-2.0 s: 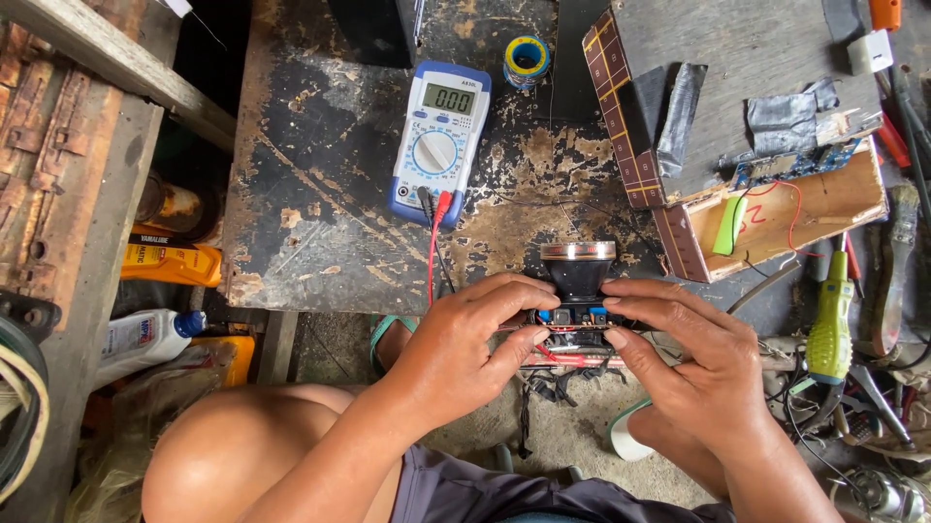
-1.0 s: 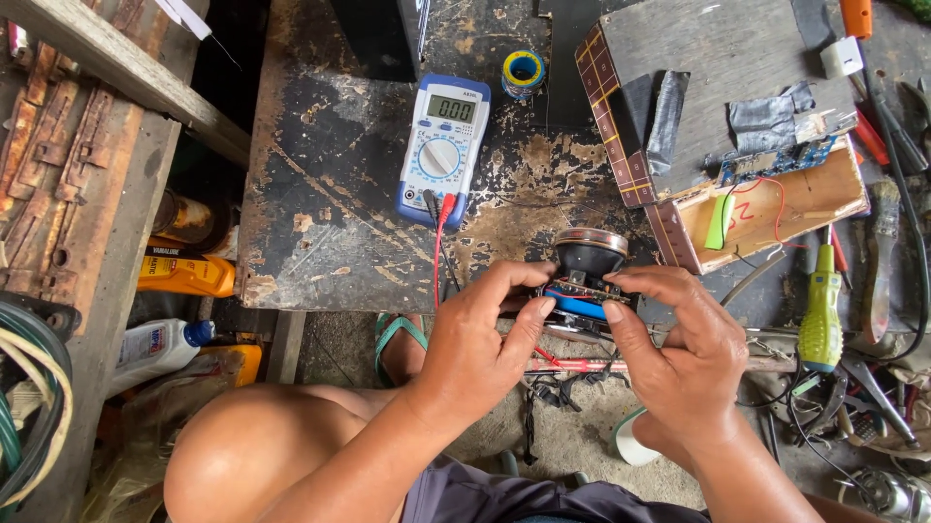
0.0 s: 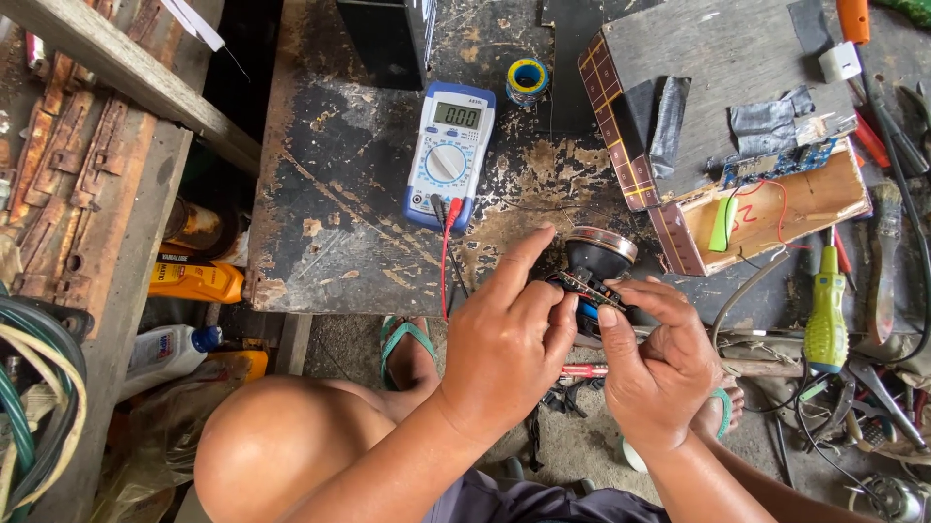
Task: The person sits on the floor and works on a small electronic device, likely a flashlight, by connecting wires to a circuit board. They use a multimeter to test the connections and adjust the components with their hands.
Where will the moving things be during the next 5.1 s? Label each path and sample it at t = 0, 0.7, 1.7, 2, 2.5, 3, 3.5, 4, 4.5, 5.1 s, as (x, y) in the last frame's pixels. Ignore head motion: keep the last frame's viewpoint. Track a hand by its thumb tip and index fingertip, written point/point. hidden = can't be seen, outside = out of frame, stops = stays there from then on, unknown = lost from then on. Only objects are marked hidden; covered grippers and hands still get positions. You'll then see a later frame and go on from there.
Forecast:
left hand: (570, 293)/(552, 311) (585, 330)/(572, 273) (584, 305)/(570, 255) (581, 280)/(575, 277) (587, 274)/(583, 276) (594, 277)/(593, 280) (581, 276)/(587, 267) (582, 277)/(584, 282) (579, 281)/(585, 281) (573, 292)/(578, 262)
right hand: (607, 307)/(626, 295) (625, 302)/(644, 295) (647, 287)/(664, 274) (635, 283)/(655, 272) (627, 283)/(653, 260) (619, 275)/(630, 264) (618, 275)/(626, 270) (612, 272)/(627, 263) (610, 275)/(627, 263) (598, 288)/(628, 270)

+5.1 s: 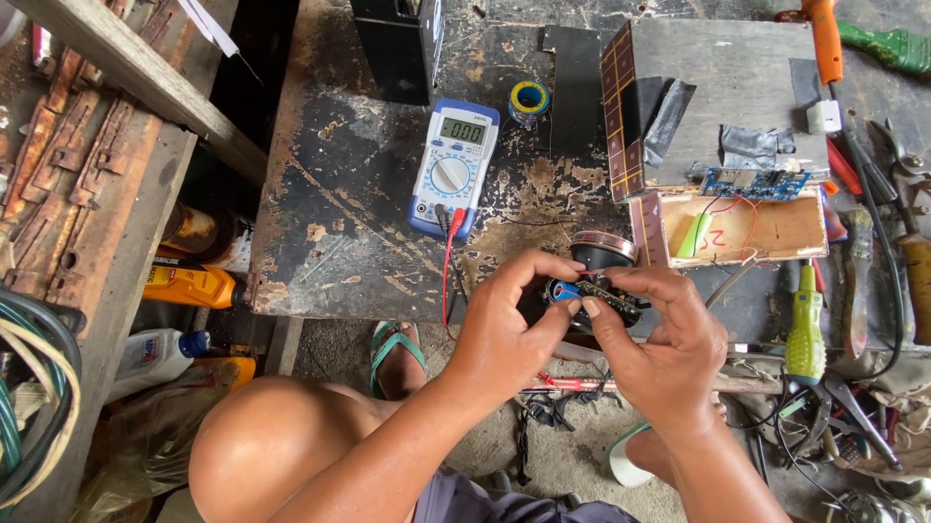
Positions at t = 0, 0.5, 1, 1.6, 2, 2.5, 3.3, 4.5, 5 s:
left hand: (573, 304)/(578, 276) (577, 333)/(572, 290) (581, 331)/(582, 284) (578, 331)/(576, 286) (579, 330)/(577, 281) (581, 326)/(574, 280) (575, 308)/(587, 280) (571, 308)/(592, 287) (572, 309)/(585, 294)
right hand: (595, 301)/(625, 284) (591, 316)/(602, 299) (592, 320)/(612, 273) (592, 314)/(592, 275) (591, 313)/(591, 288) (587, 310)/(588, 293) (659, 324)/(650, 291) (629, 318)/(630, 303) (630, 318)/(630, 301)

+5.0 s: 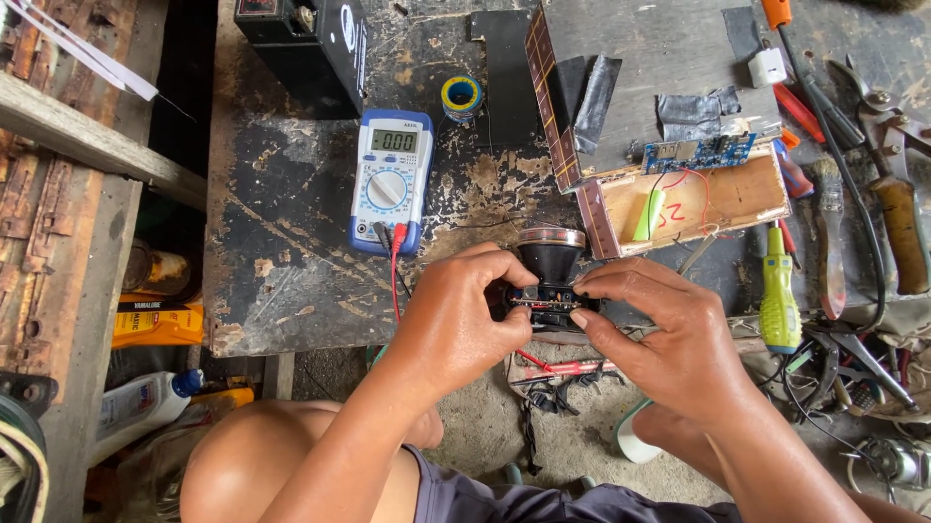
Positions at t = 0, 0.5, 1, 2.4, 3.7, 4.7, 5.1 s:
left hand: (521, 311)/(534, 293) (525, 315)/(525, 291) (523, 315)/(522, 319) (544, 343)/(536, 324) (544, 339)/(545, 318) (551, 336)/(541, 314) (553, 334)/(548, 314)
right hand: (579, 313)/(577, 296) (579, 318)/(576, 300) (588, 322)/(583, 293) (600, 320)/(602, 308) (597, 315)/(602, 326) (600, 316)/(608, 329) (596, 325)/(607, 328)

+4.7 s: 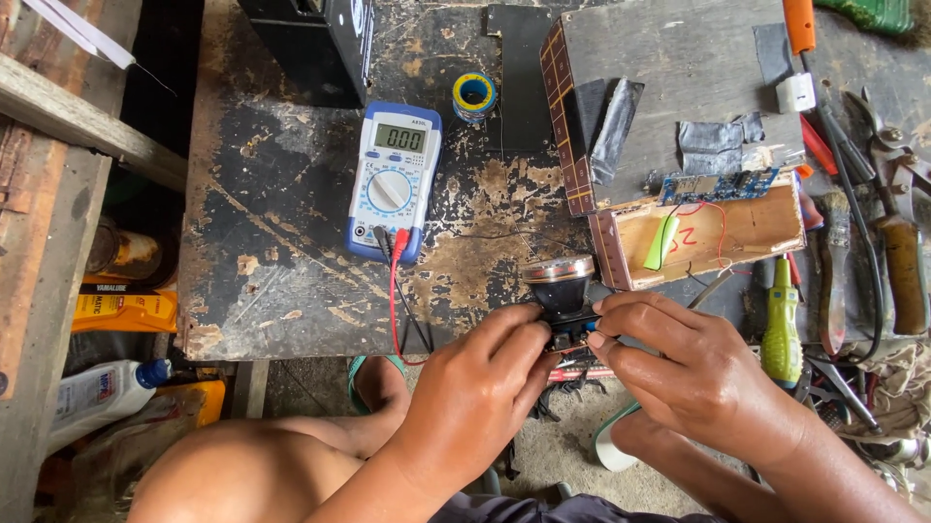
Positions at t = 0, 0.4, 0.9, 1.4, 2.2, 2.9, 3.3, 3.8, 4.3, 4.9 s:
left hand: (553, 360)/(546, 336) (557, 358)/(552, 337) (556, 351)/(545, 341) (555, 350)/(554, 320) (559, 349)/(550, 337) (547, 349)/(540, 337) (546, 347)/(542, 334) (557, 348)/(558, 339) (558, 354)/(562, 336) (547, 349)/(569, 310)
right hand: (610, 347)/(616, 359) (606, 356)/(615, 359) (610, 372)/(610, 356) (600, 345)/(604, 345) (611, 333)/(601, 338) (582, 364)/(588, 349) (592, 361)/(589, 349) (596, 358)/(592, 350) (589, 368)/(625, 332) (590, 368)/(617, 329)

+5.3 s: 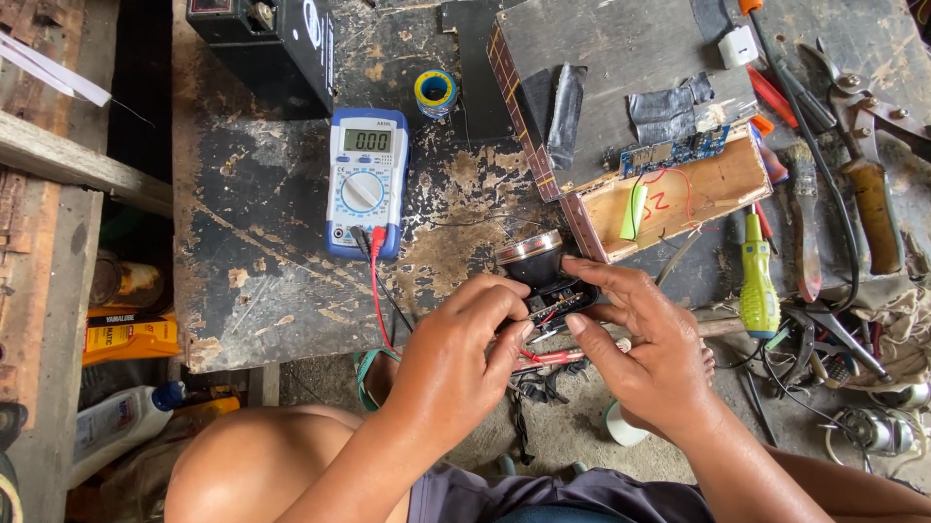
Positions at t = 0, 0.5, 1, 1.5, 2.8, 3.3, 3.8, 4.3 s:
black headlamp with exposed circuit board and blue battery: (543, 280) (537, 283) (535, 283) (539, 283) (600, 397) (657, 343) (598, 181) (580, 155)
left hand: (523, 323)/(520, 325) (517, 339)/(528, 323) (529, 332)/(517, 329) (530, 331)/(515, 341) (631, 473)/(581, 350) (710, 420)/(653, 347) (668, 253)/(589, 157) (605, 214)/(562, 160)
right hand: (574, 321)/(574, 274) (546, 328)/(551, 291) (548, 324)/(549, 297) (565, 317)/(577, 276) (633, 459)/(660, 376) (703, 453)/(771, 336) (663, 270)/(672, 132) (641, 210)/(642, 83)

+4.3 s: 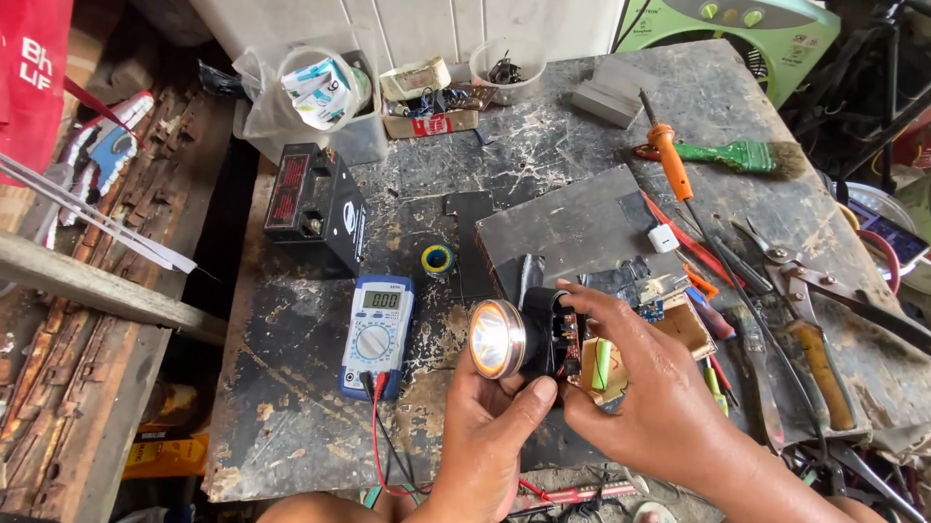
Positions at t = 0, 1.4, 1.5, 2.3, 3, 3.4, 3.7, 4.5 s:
black headlamp with exposed circuit board and blue battery: (525, 337) (518, 354) (516, 351) (514, 350) (526, 350) (538, 351) (515, 336) (519, 367)
left hand: (545, 383)/(519, 334) (542, 376)/(501, 339) (541, 374)/(500, 335) (536, 375)/(493, 337) (540, 379)/(510, 328) (533, 373)/(514, 334) (523, 375)/(507, 316) (516, 383)/(494, 300)
right hand: (571, 382)/(560, 296) (542, 421)/(562, 328) (541, 421)/(557, 326) (564, 396)/(566, 330) (568, 401)/(582, 337) (569, 400)/(585, 346) (539, 388)/(560, 328) (547, 405)/(527, 343)

